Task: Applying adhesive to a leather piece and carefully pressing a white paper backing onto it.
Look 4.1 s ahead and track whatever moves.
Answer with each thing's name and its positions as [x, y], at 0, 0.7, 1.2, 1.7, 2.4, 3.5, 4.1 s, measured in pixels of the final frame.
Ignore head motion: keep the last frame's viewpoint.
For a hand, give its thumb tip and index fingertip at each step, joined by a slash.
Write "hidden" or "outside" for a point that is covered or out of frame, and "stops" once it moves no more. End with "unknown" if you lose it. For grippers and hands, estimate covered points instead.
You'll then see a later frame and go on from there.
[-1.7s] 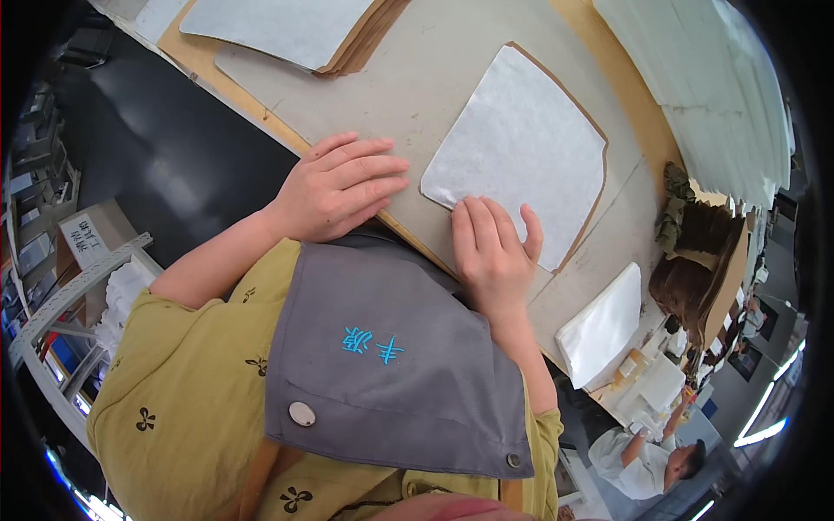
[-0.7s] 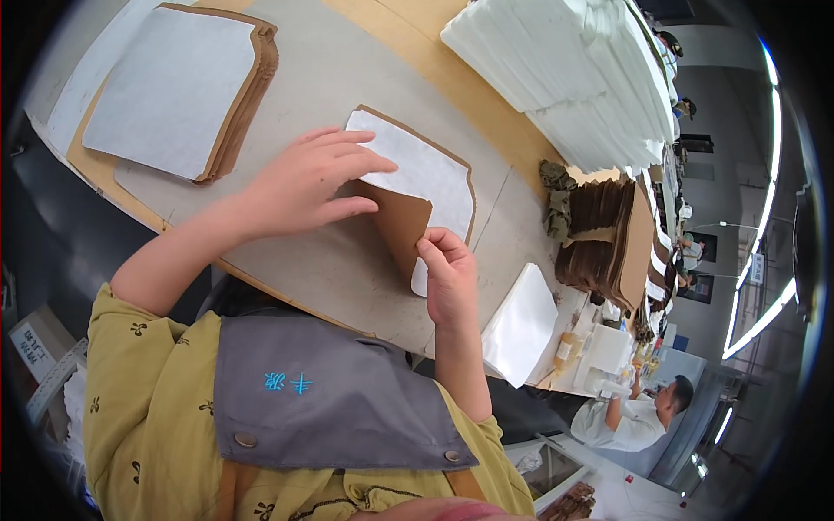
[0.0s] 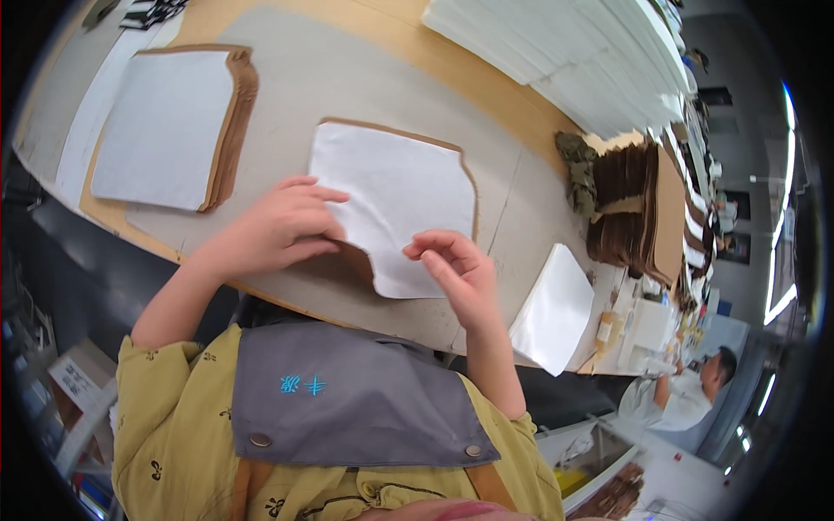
brown leather piece: [394, 206] [369, 211] [373, 219] stops
white paper backing: [392, 206] [366, 213] [370, 221] stops
left hand: [333, 251]/[331, 243] [263, 251]/[292, 237] [287, 255]/[310, 223] [383, 179]/[416, 154] [397, 158]/[414, 140] [403, 181]/[430, 153] [392, 202]/[420, 185]
right hand: [424, 254]/[418, 241] [526, 255]/[522, 248] [517, 259]/[514, 252] [495, 254]/[498, 248] [473, 218]/[475, 206] [452, 200]/[447, 169] [452, 201]/[445, 177]

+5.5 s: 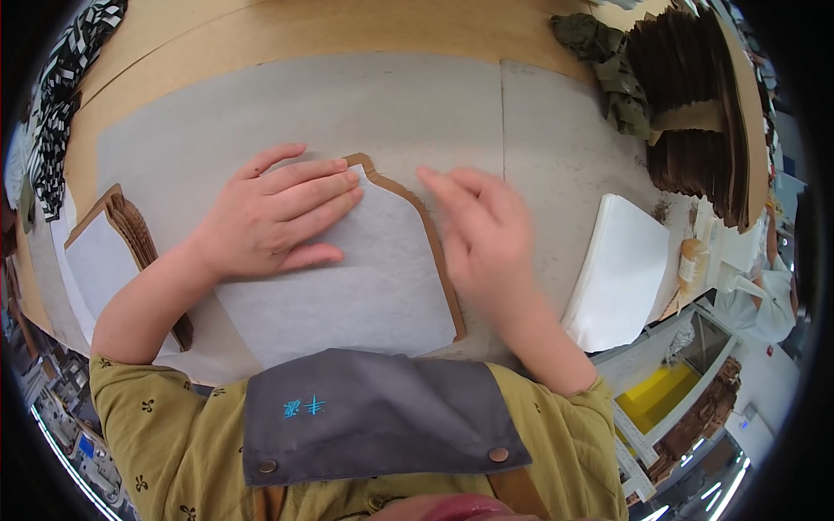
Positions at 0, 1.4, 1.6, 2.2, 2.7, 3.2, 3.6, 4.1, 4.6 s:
brown leather piece: [347, 271] [347, 271] [347, 271] [332, 322] [391, 426] [402, 446] [408, 443] [346, 333] [374, 290]
white paper backing: [344, 274] [344, 274] [344, 274] [329, 326] [387, 425] [398, 444] [404, 441] [345, 335] [373, 293]
left hand: [339, 255]/[352, 192] [249, 246]/[182, 216] [239, 228]/[208, 194] [190, 337]/[183, 323] [201, 425]/[196, 410] [221, 456]/[212, 436] [212, 455]/[203, 437] [134, 291]/[166, 238] [232, 276]/[261, 258]
right hand: [431, 220]/[417, 181] [444, 215]/[434, 191] [458, 205]/[460, 169] [444, 274]/[424, 245] [509, 451]/[485, 441] [533, 437]/[520, 443] [538, 446]/[530, 426] [483, 282]/[461, 258] [486, 227]/[465, 206]

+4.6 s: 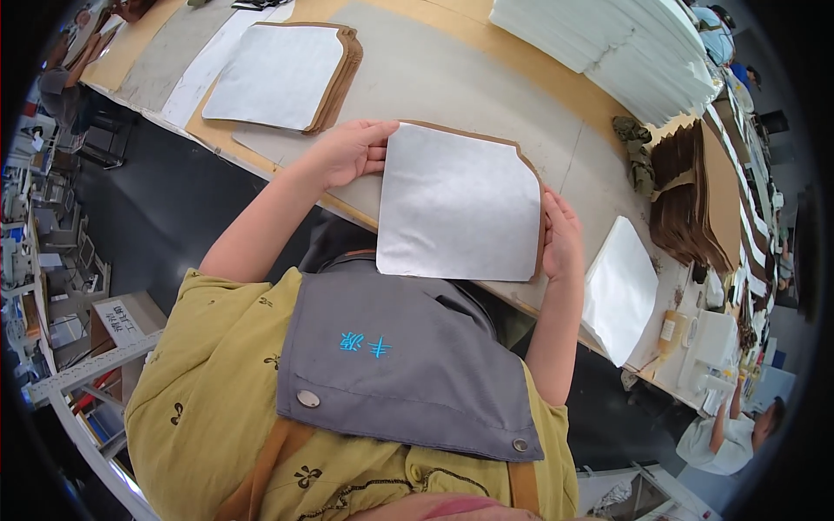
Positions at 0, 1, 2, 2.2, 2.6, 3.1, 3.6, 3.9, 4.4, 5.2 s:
brown leather piece: [461, 202] [454, 196] [457, 199] [455, 200] [503, 170] [474, 163] [479, 184] [499, 200] [523, 212] [535, 208]
white paper backing: [459, 204] hidden hidden hidden [503, 176] [468, 167] [471, 186] [490, 201] [513, 213] [517, 204]
left hand: [397, 119]/[410, 133] [355, 223]/[385, 202] [362, 204]/[392, 194] [367, 189]/[399, 178] [322, 181]/[371, 106] [390, 117]/[406, 95] [371, 116]/[388, 98] [396, 130]/[414, 111] [443, 123]/[456, 111] [450, 106]/[462, 92]
right hand: [548, 195]/[536, 187] [534, 247]/[538, 213] [529, 251]/[525, 235] [536, 248]/[533, 232] [599, 182]/[606, 165] [573, 204]/[576, 186] [596, 230]/[589, 225] [606, 253]/[599, 248] [614, 279]/[627, 250] [613, 277]/[624, 258]

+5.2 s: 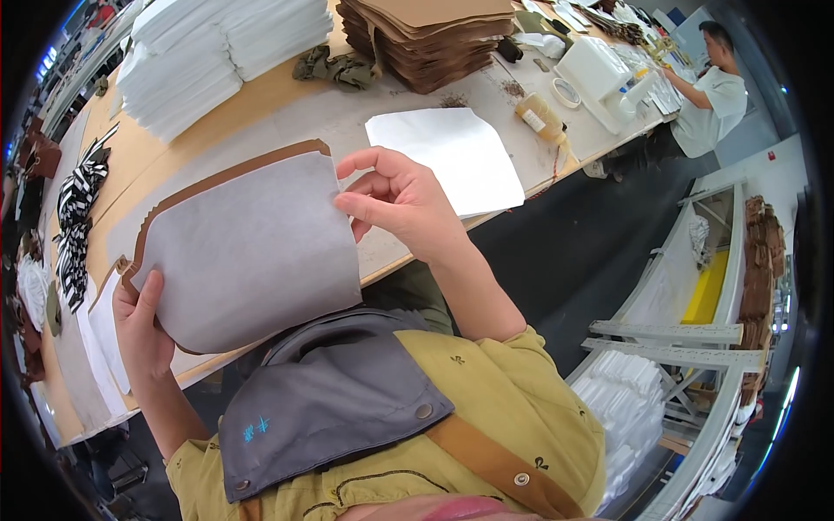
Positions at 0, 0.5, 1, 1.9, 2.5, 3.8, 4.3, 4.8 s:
brown leather piece: [248, 245] [242, 247] [230, 244] [259, 245] [261, 251] [269, 251] [256, 245] [256, 245]
white paper backing: [250, 250] [245, 252] [228, 247] [241, 249] [247, 252] [242, 247] [242, 250] [228, 259]
left hand: [150, 273]/[153, 251] [149, 276]/[150, 250] [135, 243]/[131, 220] [304, 263]/[302, 251] [326, 261]/[315, 254] [264, 229]/[263, 236] [263, 230]/[270, 230] [300, 292]/[301, 269]
right hand: [338, 203]/[335, 175] [338, 199]/[337, 185] [320, 232]/[323, 223] [337, 236]/[338, 249] [334, 245]/[334, 251] [339, 251]/[341, 253] [306, 258]/[290, 264] [283, 255]/[278, 256]

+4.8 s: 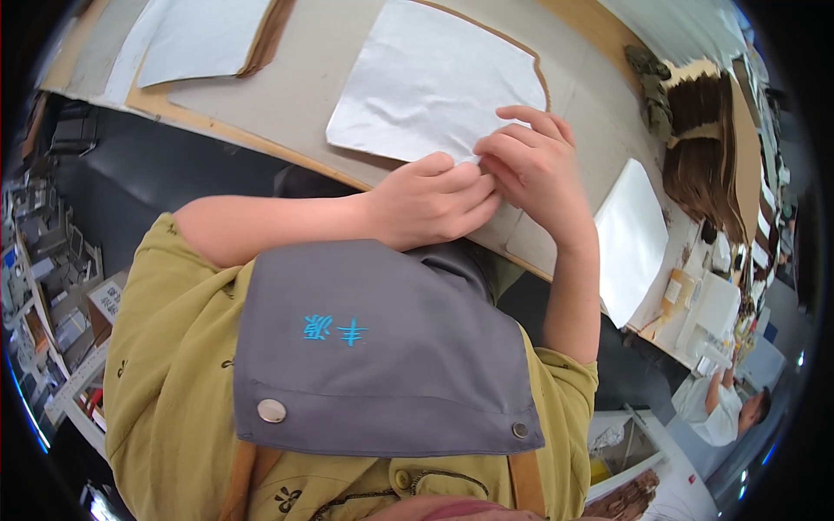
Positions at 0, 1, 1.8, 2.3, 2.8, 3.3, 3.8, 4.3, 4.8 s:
brown leather piece: [443, 94] [461, 140] [462, 134] [449, 124] stops
white paper backing: [439, 91] [434, 75] [456, 73] [469, 66] [462, 68] [478, 93] [471, 55] [463, 30] [492, 44]
left hand: [463, 202]/[492, 190] [403, 163]/[423, 152] [400, 186]/[410, 183] [413, 185]/[430, 176] [467, 196]/[494, 188] [494, 98]/[499, 63] [525, 27]/[518, 25] outside [548, 39]/[548, 39]
right hand: [490, 157]/[488, 154] [505, 99]/[496, 80] [478, 27]/[480, 27] [503, 16]/[508, 11] [481, 37]/[488, 31] [538, 109]/[556, 91] [505, 209]/[507, 189] [512, 205]/[508, 191] [558, 97]/[622, 32]

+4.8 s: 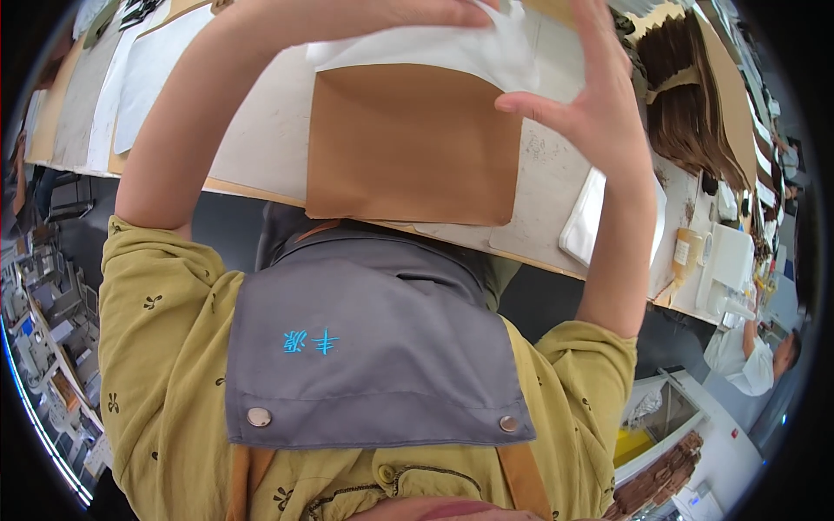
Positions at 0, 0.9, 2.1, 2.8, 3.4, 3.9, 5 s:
white paper backing: [424, 42] [398, 121] [393, 85] [377, 86] [373, 91] [365, 94] [369, 99]
left hand: [471, 22]/[475, 20] [314, 178]/[322, 151] [268, 144]/[283, 89] [329, 143]/[338, 127] [323, 162]/[335, 155] [312, 170]/[324, 163] [303, 182]/[316, 169]
right hand: [503, 79]/outside [500, 185]/[484, 171] [487, 146]/[472, 131] [496, 166]/[484, 148] [424, 183]/[402, 153] [431, 163]/[406, 150] [426, 174]/[407, 165]

